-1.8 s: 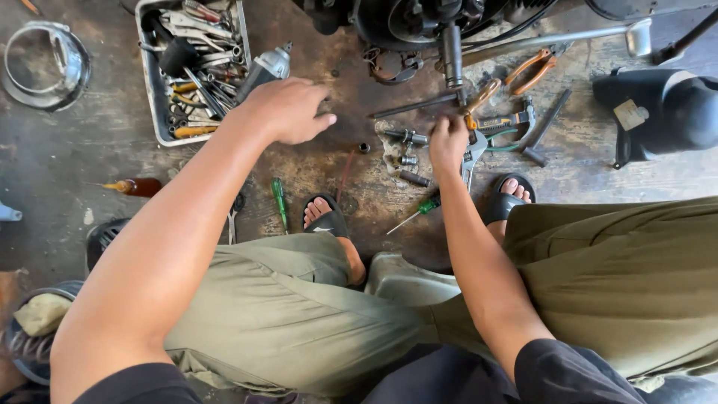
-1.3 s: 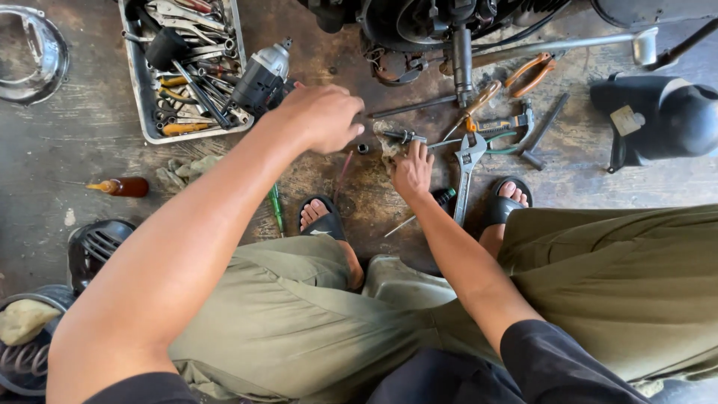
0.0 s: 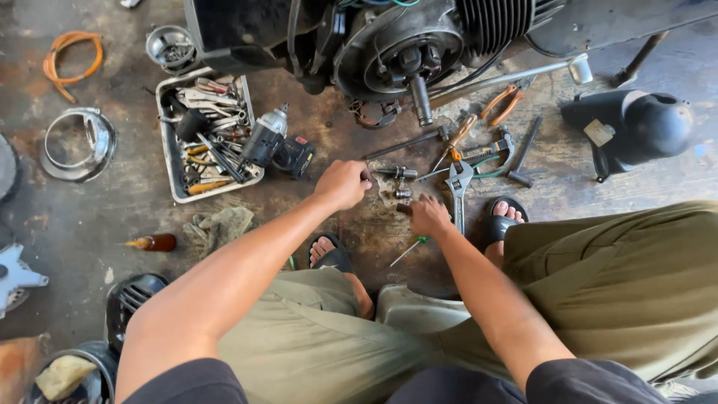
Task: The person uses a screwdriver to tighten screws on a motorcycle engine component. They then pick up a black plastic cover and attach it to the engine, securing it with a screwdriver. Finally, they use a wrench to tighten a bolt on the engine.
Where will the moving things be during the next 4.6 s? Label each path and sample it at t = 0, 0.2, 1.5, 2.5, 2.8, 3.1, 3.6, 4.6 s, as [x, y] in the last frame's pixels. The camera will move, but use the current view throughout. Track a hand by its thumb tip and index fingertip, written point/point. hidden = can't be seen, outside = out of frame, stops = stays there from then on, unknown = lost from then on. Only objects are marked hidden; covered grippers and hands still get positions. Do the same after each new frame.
green and black screwdriver: [418, 241] [418, 247] [404, 177] [399, 156] [398, 152] [392, 154] [389, 142] [407, 146]
small metal screw: hidden hidden [360, 115] [350, 88] [347, 84] [350, 70] [364, 46] [381, 44]
left hand: [368, 186]/[366, 183] [368, 183]/[366, 183] [349, 111]/[358, 102] [346, 89]/[354, 83] [342, 85]/[351, 83] [346, 73]/[354, 74] [361, 50]/[369, 59] [380, 52]/[382, 58]
right hand: [413, 219]/[414, 213] [424, 234]/[421, 222] [405, 193]/[409, 167] [413, 169]/[418, 149] [413, 159]/[416, 140] [412, 160]/[407, 126] [413, 172]/[404, 126] [404, 165]/[417, 145]

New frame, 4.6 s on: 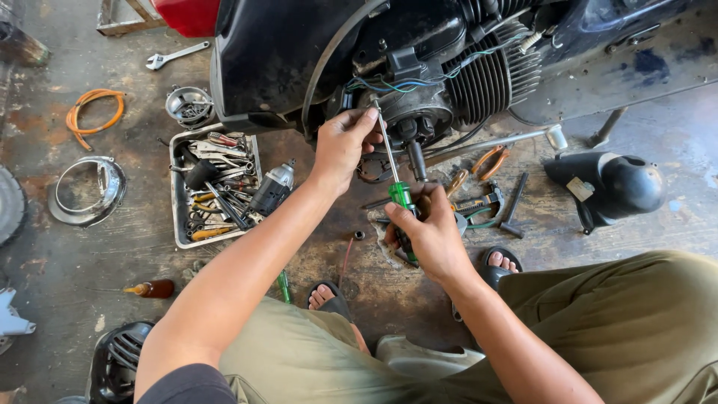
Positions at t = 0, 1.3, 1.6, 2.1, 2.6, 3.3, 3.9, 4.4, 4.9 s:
left hand: [375, 111]/[377, 115] [394, 181]/[413, 178] [405, 180]/[407, 173] [388, 140]/[398, 151] [389, 133]/[393, 147] [393, 146]/[389, 155] [395, 145]/[387, 150] [394, 142]/[382, 152] [395, 138]/[383, 150]
right hand: [396, 206]/[407, 189] [401, 187]/[396, 199] [404, 184]/[391, 204] [409, 190]/[395, 207] [389, 200]/[386, 208] [389, 205]/[387, 202] stops

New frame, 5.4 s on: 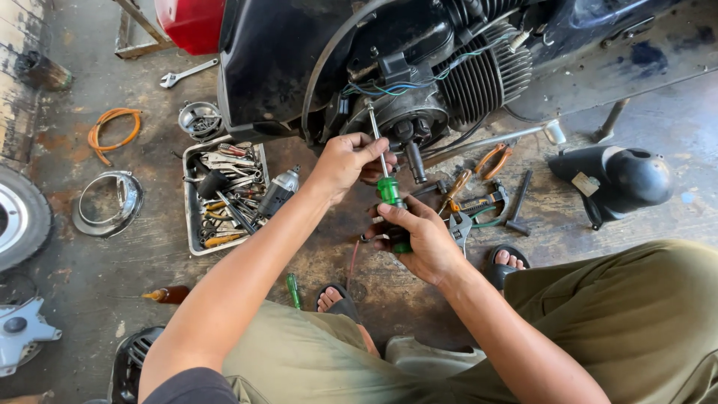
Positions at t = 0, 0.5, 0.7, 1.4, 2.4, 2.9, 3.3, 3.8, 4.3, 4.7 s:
green and black screwdriver: [386, 180] [392, 180] [394, 182] [389, 261] [404, 279] [416, 289] stops
black plastic engine cover: [613, 181] [613, 181] [613, 181] [613, 181] [613, 181] [613, 181] [616, 176] [615, 183] [649, 141] [639, 50]
left hand: [386, 139]/[382, 148] [381, 142]/[378, 152] [383, 145]/[372, 156] [334, 222]/[332, 217] [366, 215]/[364, 210] [432, 219]/[426, 210] [548, 204]/[542, 196] [567, 200]/[562, 193] [525, 124]/[520, 116] [467, 74]/[464, 68]
right hand: [383, 206]/[382, 199] [375, 212]/[373, 201] [375, 211]/[371, 203] [387, 274]/[394, 272] [416, 281]/[413, 274] [491, 212]/[497, 209] [592, 183]/[606, 173] [582, 203]/[615, 185] [643, 203]/[656, 157] [606, 140]/[624, 93]

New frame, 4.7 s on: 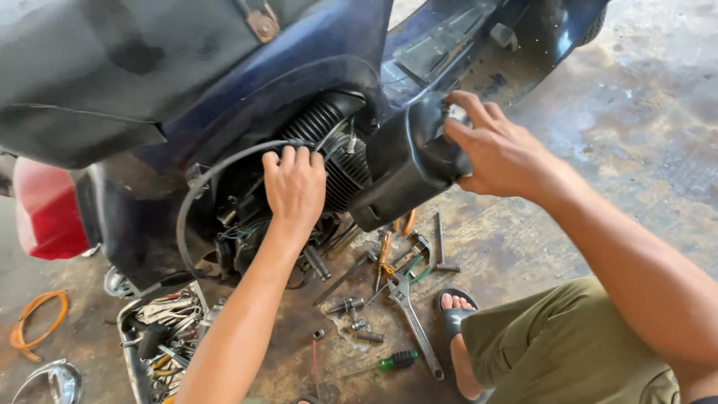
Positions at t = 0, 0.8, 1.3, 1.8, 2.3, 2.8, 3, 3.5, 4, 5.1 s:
black plastic engine cover: [409, 160] [362, 158] [351, 161] [342, 164] [335, 170] [336, 170] [337, 173] [331, 172] stops
left hand: [322, 161]/[313, 161] [305, 149]/[297, 149] [299, 156]/[290, 149] [293, 160]/[285, 157] [292, 183]/[278, 165] [275, 213]/[266, 192] [267, 209]/[257, 197] [267, 209]/[259, 200] [265, 209]/[256, 201] [263, 214]/[254, 204]
right hand: [466, 180]/[459, 136] [414, 183]/[415, 138] [408, 172]/[398, 131] [394, 166]/[389, 135] [375, 160]/[386, 124] [365, 153]/[382, 129] [367, 153]/[383, 130] [366, 158]/[379, 127] [365, 160]/[378, 129] [363, 153]/[375, 132]

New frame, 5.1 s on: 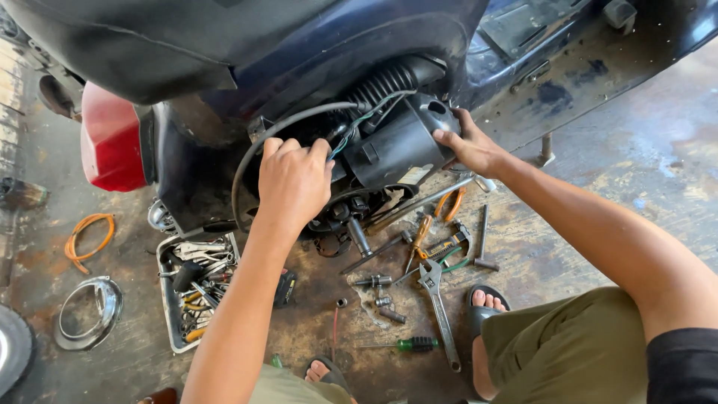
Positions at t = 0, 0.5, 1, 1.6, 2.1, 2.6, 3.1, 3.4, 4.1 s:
black plastic engine cover: [401, 145] [403, 144] [401, 145] [402, 146] [394, 148] [391, 174] [382, 219] stops
grey spark plug cable: [275, 128] [275, 128] [272, 131] [278, 131] [270, 135] [258, 152] hidden hidden hidden
left hand: [328, 167]/[322, 155] [328, 167]/[323, 155] [344, 142]/[346, 116] [344, 105]/[352, 91] [349, 138]/[350, 91] [353, 160]/[347, 121] [347, 282]/[347, 278] [329, 295]/[333, 295] [319, 298]/[325, 296]
right hand: [435, 129]/[449, 111] [431, 135]/[450, 113] [436, 136]/[450, 114] [433, 137]/[444, 109] [432, 141]/[437, 106] [442, 123]/[453, 102] [441, 251]/[447, 249] [385, 285]/[390, 284] [410, 366]/[408, 345]

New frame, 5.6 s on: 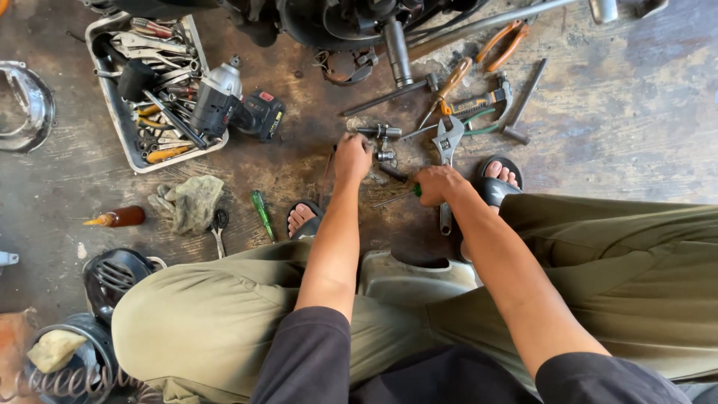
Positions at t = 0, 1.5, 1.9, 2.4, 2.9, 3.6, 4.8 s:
green and black screwdriver: [415, 191] [385, 161] [372, 157] [360, 145] [369, 139] stops
small metal screw: hidden [345, 121] [337, 110] [335, 76] [351, 64] stops
left hand: [366, 149]/[366, 146] [337, 117]/[339, 115] [329, 104]/[330, 103] [329, 73]/[333, 74] [351, 69]/[350, 69] [348, 72]/[346, 71] [348, 75]/[348, 70]
right hand: [427, 198]/[424, 190] [387, 176]/[383, 150] [376, 173]/[368, 143] [360, 156]/[371, 143] [368, 146]/[374, 144] stops

